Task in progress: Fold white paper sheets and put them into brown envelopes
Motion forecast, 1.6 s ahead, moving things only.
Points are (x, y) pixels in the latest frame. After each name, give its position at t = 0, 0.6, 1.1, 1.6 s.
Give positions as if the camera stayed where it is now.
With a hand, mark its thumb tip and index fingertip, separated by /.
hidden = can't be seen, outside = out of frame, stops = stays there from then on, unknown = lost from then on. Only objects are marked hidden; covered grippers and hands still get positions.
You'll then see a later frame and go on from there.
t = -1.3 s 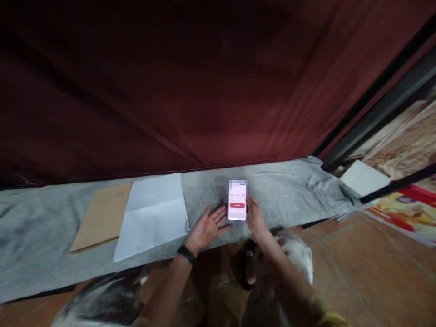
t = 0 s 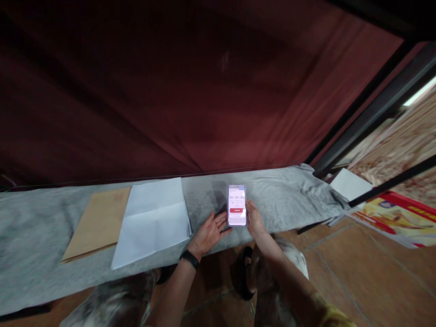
smartphone in lavender case: (237, 205) (237, 200) (246, 190) (258, 186)
left hand: (215, 213)/(227, 212) (215, 213)/(228, 212) (223, 218)/(229, 213) (221, 227)/(229, 220)
right hand: (243, 202)/(242, 201) (242, 197)/(240, 197) (251, 188)/(250, 188) (261, 184)/(261, 184)

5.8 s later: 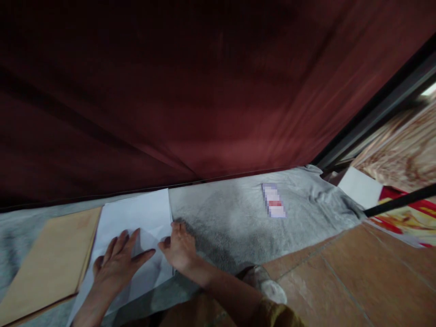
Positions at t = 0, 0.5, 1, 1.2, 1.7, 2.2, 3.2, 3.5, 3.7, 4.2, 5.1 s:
white paper sheet: (131, 243) (137, 239) (150, 239) (159, 230) (184, 220) (214, 217) (220, 239) (217, 228) (217, 221) (217, 235) (216, 214)
right hand: (161, 245)/(170, 228) (171, 241)/(173, 225) (182, 227)/(178, 222) (197, 218)/(192, 216) (212, 208)/(211, 208) (233, 204)/(229, 199) (246, 249)/(235, 246) (244, 247)/(238, 244) (242, 232)/(242, 235) (242, 253)/(234, 251) (233, 210)/(238, 209)

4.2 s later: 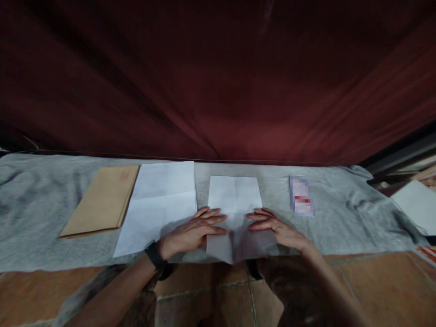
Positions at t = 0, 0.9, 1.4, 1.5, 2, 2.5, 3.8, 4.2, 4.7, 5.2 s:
white paper sheet: (236, 213) (236, 194) stops
left hand: (212, 238)/(229, 234) (213, 194)/(210, 196) (213, 192)/(209, 193) (213, 192)/(209, 192) (211, 194)/(210, 190) (240, 220)/(240, 202) (225, 205)/(222, 191) (239, 199)/(238, 185) (228, 201)/(223, 186) (224, 204)/(222, 191)
right hand: (259, 237)/(251, 233) (254, 194)/(259, 195) (252, 193)/(261, 191) (252, 193)/(260, 191) (252, 194)/(260, 190) (252, 194)/(259, 189) (247, 202)/(254, 189) (247, 202)/(253, 188) (252, 198)/(258, 188) (255, 194)/(255, 198)

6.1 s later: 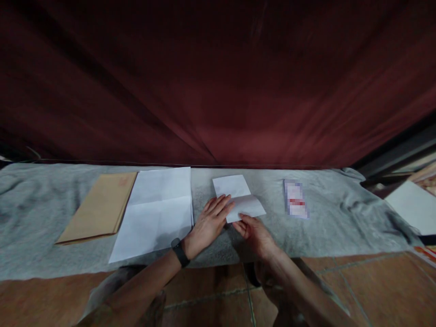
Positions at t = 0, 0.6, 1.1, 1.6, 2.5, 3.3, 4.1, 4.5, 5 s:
white paper sheet: (236, 197) (234, 210) (234, 205) (237, 200) stops
left hand: (222, 217)/(235, 204) (210, 229)/(234, 223) (220, 228)/(225, 225) (220, 201)/(216, 210) (219, 197)/(218, 198) (220, 200)/(219, 195) (231, 213)/(233, 204) (239, 230)/(237, 208) (231, 223)/(232, 207)
right hand: (239, 216)/(241, 213) (259, 222)/(248, 211) (246, 233)/(237, 224) (249, 207)/(247, 212) (250, 205)/(251, 209) (250, 203)/(253, 208) (249, 203)/(254, 207) (252, 203)/(255, 206) (231, 210)/(232, 197)

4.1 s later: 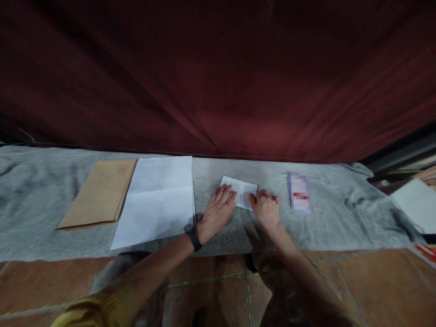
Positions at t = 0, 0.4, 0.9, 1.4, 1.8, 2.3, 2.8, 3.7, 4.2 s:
white paper sheet: (239, 193) (237, 193) (237, 192) (237, 192) (236, 193) (237, 192) (237, 192) (238, 191) (241, 179)
left hand: (233, 205)/(235, 196) (241, 222)/(239, 200) (233, 215)/(234, 199) (231, 213)/(225, 193) (232, 214)/(225, 193) (232, 214)/(223, 194) (230, 209)/(225, 192) (221, 203)/(229, 197) (220, 186)/(218, 174)
right hand: (252, 196)/(256, 199) (254, 195)/(257, 199) (233, 202)/(234, 189) (240, 202)/(247, 188) (240, 201)/(246, 187) (238, 205)/(240, 190) (241, 203)/(246, 188) (236, 205)/(236, 193) (251, 191)/(245, 188)

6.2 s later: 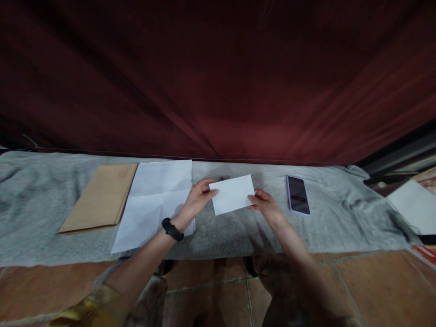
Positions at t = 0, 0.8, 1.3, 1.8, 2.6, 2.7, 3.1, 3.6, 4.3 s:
white paper sheet: (232, 194) (231, 197) (247, 182) (233, 207) (232, 207) (231, 208) (231, 208) (232, 208) (235, 207)
left hand: (220, 192)/(217, 184) (216, 199)/(215, 182) (225, 190)/(230, 186) (220, 206)/(221, 189) (236, 231)/(229, 206) stops
right hand: (249, 196)/(247, 195) (245, 204)/(247, 206) (258, 200)/(253, 190) (229, 213)/(226, 200) (237, 209)/(239, 195) (240, 208)/(243, 194) (242, 208)/(244, 192) (242, 206)/(249, 193) (247, 203)/(251, 208)

